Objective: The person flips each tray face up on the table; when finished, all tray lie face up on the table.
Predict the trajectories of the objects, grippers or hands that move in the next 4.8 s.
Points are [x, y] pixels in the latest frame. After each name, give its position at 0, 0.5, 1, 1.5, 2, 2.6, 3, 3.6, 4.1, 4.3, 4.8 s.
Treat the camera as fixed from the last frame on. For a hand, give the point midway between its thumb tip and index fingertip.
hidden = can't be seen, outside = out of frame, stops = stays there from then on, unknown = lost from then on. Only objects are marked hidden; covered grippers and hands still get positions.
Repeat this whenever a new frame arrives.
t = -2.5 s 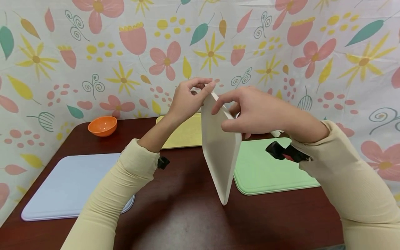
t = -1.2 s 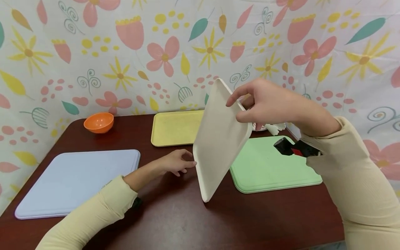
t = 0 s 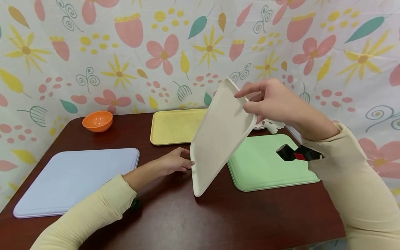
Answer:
cream plastic tray: [221, 136] [223, 136] [222, 135] [220, 136] [217, 138] [213, 141] [207, 144] [199, 149] [193, 155] [192, 156] [188, 159]
left hand: [198, 158] [198, 159] [194, 158] [189, 157] [183, 154] [176, 151] [168, 150] [160, 150] [157, 152] [156, 153] [154, 154]
right hand: [249, 103] [255, 102] [258, 102] [258, 111] [258, 121] [258, 129] [255, 132] [249, 143] [243, 151] [242, 152] [237, 158]

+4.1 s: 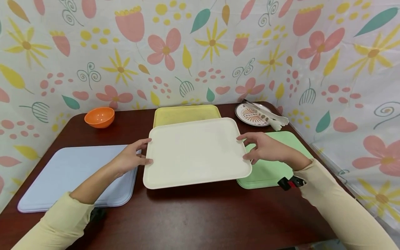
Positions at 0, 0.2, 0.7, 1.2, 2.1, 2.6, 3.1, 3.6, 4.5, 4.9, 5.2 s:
cream plastic tray: [196, 152] [194, 153] [190, 156] [187, 161] [186, 163] [185, 165] stops
left hand: [159, 149] [158, 150] [156, 151] [154, 156] [153, 161] [156, 163] [159, 164] [160, 167] [164, 166] [177, 157] [197, 155]
right hand: [247, 148] [245, 150] [240, 156] [236, 159] [233, 159] [232, 159] [232, 159] [231, 159] [231, 159] [233, 158] [240, 157]

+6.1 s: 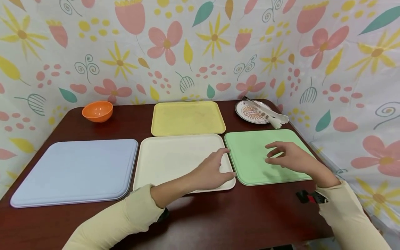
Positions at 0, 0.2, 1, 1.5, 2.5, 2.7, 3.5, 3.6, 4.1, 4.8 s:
left hand: [239, 161] [245, 163] [255, 160] [254, 159] [256, 160] [256, 159] [255, 157] [255, 157] [260, 162] [257, 155]
right hand: [271, 154] [278, 152] [301, 148] [308, 149] [310, 155] stops

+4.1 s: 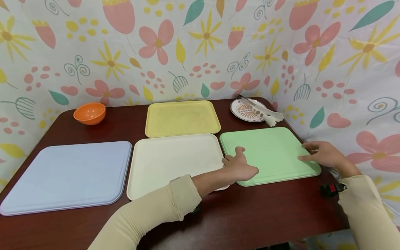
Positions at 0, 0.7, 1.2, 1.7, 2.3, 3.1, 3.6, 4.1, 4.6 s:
green plastic tray: [267, 155] [268, 154] [270, 153] [269, 150] [267, 146] [268, 140] [269, 139] [278, 136] [281, 133]
left hand: [255, 161] [251, 154] [249, 150] [248, 148] [247, 139] [255, 125] [262, 117] [271, 111] [278, 106]
right hand: [307, 152] [306, 152] [308, 151] [306, 151] [304, 151] [300, 150] [295, 150] [304, 132] [299, 128]

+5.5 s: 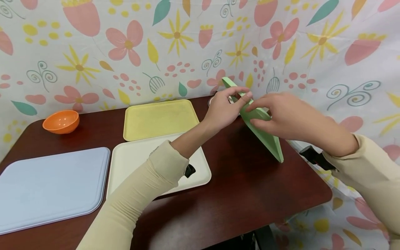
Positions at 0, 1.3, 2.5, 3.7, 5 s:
green plastic tray: [259, 126] [267, 115] [282, 108] [294, 109] [267, 118]
left hand: [257, 93] [244, 111] [260, 143] [256, 142] [231, 136]
right hand: [256, 117] [278, 99] [315, 82] [351, 82] [322, 113]

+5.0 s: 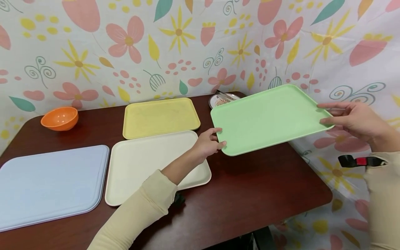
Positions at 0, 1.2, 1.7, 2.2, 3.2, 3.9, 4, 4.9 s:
green plastic tray: [269, 119] [254, 139] [251, 145] [250, 147] stops
left hand: [232, 136] [225, 149] [224, 153] [223, 159] [225, 162] [219, 148] [216, 149] [155, 164]
right hand: [325, 115] [299, 140] [295, 147] [293, 149] [291, 150] [290, 144] [287, 138] [198, 141]

